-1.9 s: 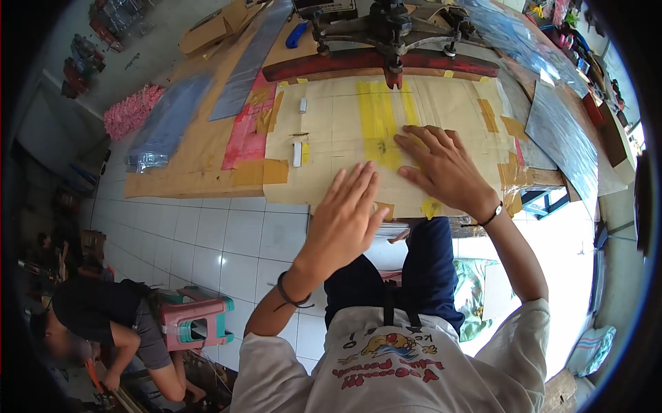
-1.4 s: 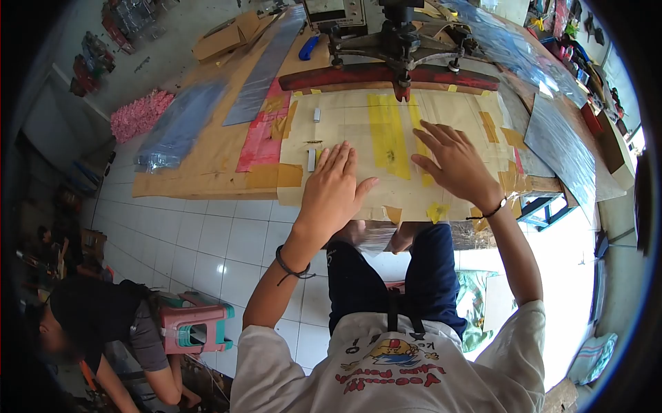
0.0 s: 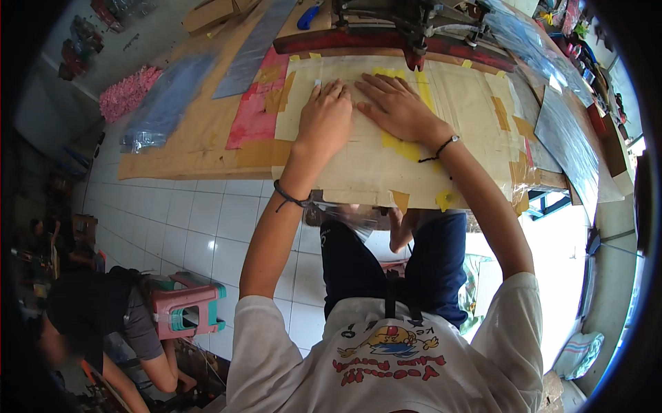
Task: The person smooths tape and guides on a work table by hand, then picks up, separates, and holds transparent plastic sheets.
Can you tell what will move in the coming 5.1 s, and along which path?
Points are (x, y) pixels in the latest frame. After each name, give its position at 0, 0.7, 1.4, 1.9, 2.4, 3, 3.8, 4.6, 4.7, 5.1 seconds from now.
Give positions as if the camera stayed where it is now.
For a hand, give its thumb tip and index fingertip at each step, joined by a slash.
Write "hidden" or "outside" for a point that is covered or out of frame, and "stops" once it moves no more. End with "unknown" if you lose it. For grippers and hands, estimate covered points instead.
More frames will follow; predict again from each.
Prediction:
long transparent plastic sheet: (354, 170) (358, 165) (356, 160) (359, 150) (354, 142) (354, 148) (351, 153) (349, 142) stops
left hand: (347, 102)/(342, 88) (349, 102)/(345, 89) (335, 118)/(337, 98) (332, 119)/(335, 99) (337, 126)/(336, 98) (341, 97)/(328, 73) (334, 87)/(329, 74) (331, 97)/(335, 81) stops

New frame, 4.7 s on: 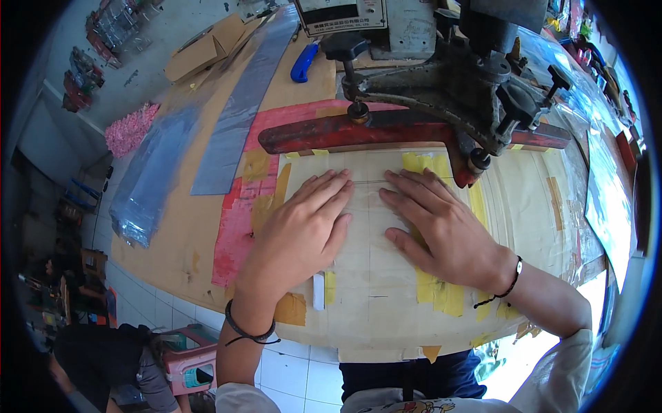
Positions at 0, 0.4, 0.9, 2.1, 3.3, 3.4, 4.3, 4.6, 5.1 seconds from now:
left hand: (343, 217)/(348, 186) (343, 219)/(347, 189) (347, 221)/(351, 191) (354, 225)/(350, 193) (351, 223)/(347, 188) stops
right hand: (394, 235)/(389, 194) (394, 235)/(389, 197) (397, 233)/(391, 199) (395, 235)/(391, 201) (389, 245)/(390, 199) stops

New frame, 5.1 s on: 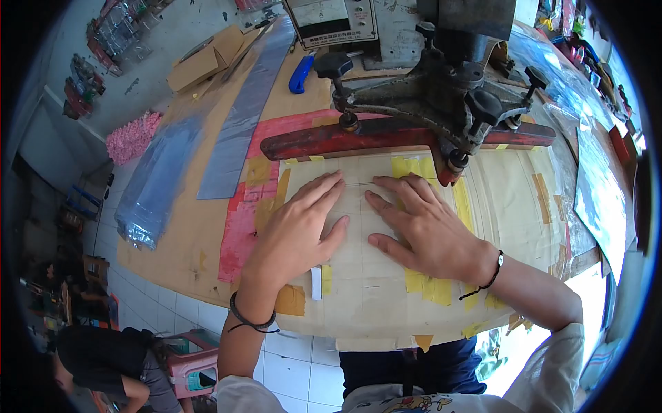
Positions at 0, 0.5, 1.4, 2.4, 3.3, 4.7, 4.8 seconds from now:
long transparent plastic sheet: (365, 285) (365, 284) (363, 290) (369, 288) (364, 301) (385, 328) (385, 326)
left hand: (344, 220)/(338, 185) (343, 218)/(339, 184) (329, 227)/(321, 190) (317, 272)/(310, 235) (308, 231)/(283, 224) (381, 312)/(366, 278) (382, 309)/(368, 276)

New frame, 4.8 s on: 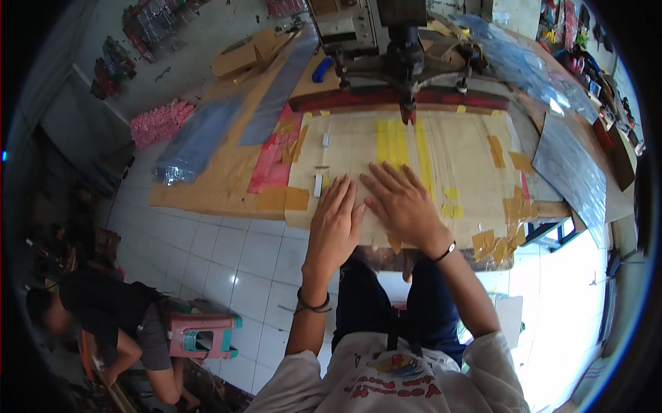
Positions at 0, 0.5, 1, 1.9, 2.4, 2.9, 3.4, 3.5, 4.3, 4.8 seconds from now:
long transparent plastic sheet: (364, 222) (379, 225) (394, 227) (395, 225) (374, 233) (376, 239) (304, 295) (294, 300) (277, 308) (275, 309)
left hand: (361, 205)/(352, 180) (390, 227)/(385, 198) (397, 219)/(391, 202) (398, 197)/(394, 164) (354, 157)/(350, 136) (366, 192)/(348, 141) (165, 243)/(172, 235) (131, 270)/(140, 258) (150, 266)/(167, 274) (154, 267)/(172, 270)
right hand: (371, 199)/(367, 178) (409, 224)/(405, 202) (412, 224)/(418, 199) (415, 225)/(421, 216) (408, 230)/(407, 220) (407, 235)/(406, 223) (359, 312)/(356, 302) (369, 316)/(365, 309) (463, 357)/(441, 352) (482, 382)/(465, 377)

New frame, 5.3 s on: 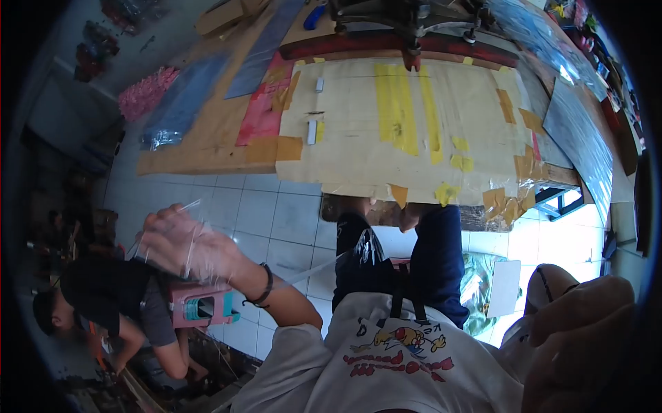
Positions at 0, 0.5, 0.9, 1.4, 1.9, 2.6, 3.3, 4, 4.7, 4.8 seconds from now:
long transparent plastic sheet: (264, 274) (269, 272) (280, 270) (291, 273) (361, 273) (386, 199) (365, 175) (351, 153) stops
left hand: (139, 242)/(149, 234) (140, 238)/(151, 231) (143, 235)/(154, 224) (121, 325)/(135, 304) (87, 338)/(86, 323) (343, 288)/(358, 272) (378, 153)/(363, 130) (344, 95)/(340, 81) (339, 83)/(334, 70) (338, 83)/(334, 70)
right hand: (490, 346)/(478, 333) (486, 347)/(476, 334) (501, 362)/(503, 344) (325, 267)/(316, 251) (434, 271)/(435, 268) (415, 185)/(416, 176) (397, 137)/(390, 116) (365, 103)/(362, 76) (359, 100)/(361, 75) (358, 101)/(361, 75)

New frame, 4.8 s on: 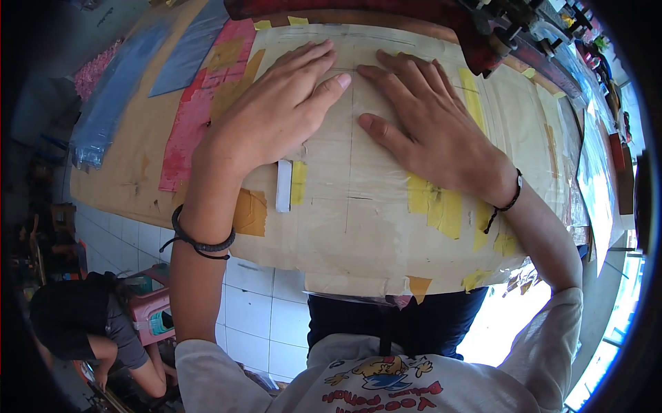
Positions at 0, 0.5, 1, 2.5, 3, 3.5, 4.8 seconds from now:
long transparent plastic sheet: (352, 213) (356, 212) (352, 214) (355, 223) (352, 208) (350, 207) (366, 233)
left hand: (335, 80)/(325, 52) (334, 96)/(325, 50) (325, 93)/(321, 47) (328, 97)/(323, 51) (322, 87)/(319, 45) (330, 87)/(336, 73) (287, 160)/(275, 145)
right hand: (370, 119)/(375, 68) (376, 165)/(363, 95) (372, 164)/(353, 98) (362, 183)/(345, 126) (382, 121)/(375, 79) (375, 131)/(373, 121) (373, 203)/(352, 178)

